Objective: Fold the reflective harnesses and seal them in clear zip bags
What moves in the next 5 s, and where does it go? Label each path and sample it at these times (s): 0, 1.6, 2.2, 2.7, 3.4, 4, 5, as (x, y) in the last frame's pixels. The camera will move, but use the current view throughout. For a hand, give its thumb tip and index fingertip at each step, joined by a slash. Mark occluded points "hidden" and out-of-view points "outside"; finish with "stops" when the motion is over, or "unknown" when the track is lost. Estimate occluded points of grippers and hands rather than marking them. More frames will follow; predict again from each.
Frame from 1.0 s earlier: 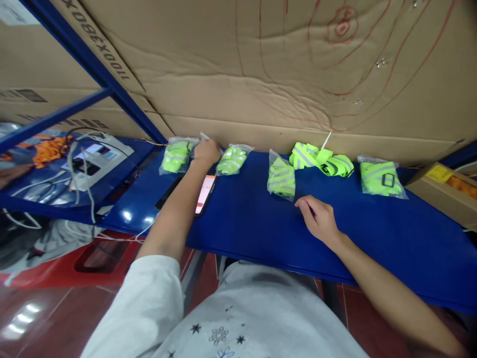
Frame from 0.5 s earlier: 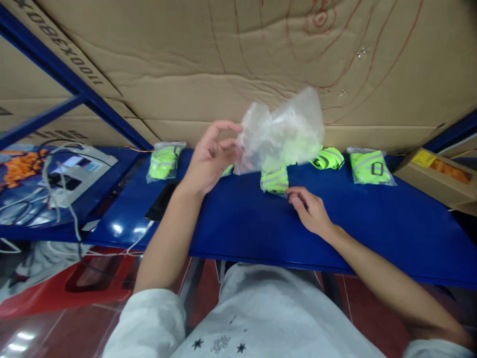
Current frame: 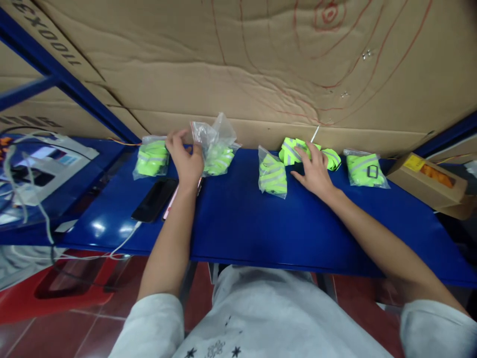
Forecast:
loose neon reflective harness: (309, 155) (235, 231) (257, 225) (243, 227) (242, 230) stops
right hand: (293, 172)/(294, 151) (302, 214)/(298, 199) (305, 188)/(303, 175) (277, 213)/(277, 186) (279, 210)/(280, 188) (280, 211)/(281, 189) (278, 215)/(280, 194)

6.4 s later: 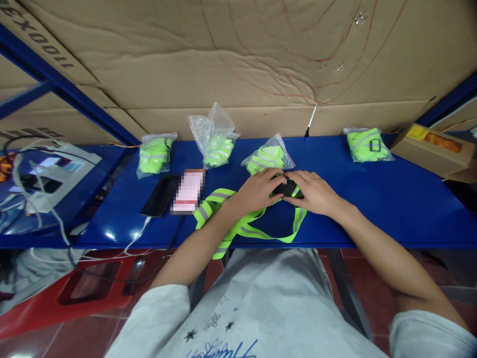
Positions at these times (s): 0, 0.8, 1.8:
right hand: (285, 198)/(284, 178) (296, 200)/(290, 176) (290, 203)/(286, 180)

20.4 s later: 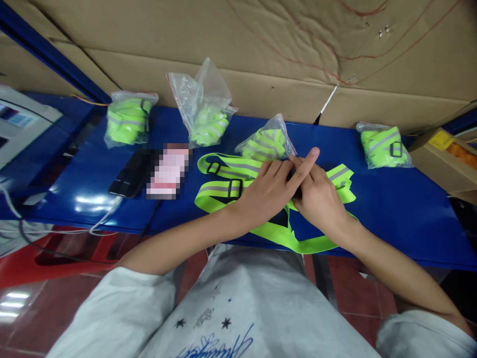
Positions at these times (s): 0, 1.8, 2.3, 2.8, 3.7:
loose neon reflective harness: (272, 199) (289, 168) (289, 153) (272, 168) (271, 194)
right hand: (299, 189)/(285, 160) (372, 88)/(337, 108) unknown

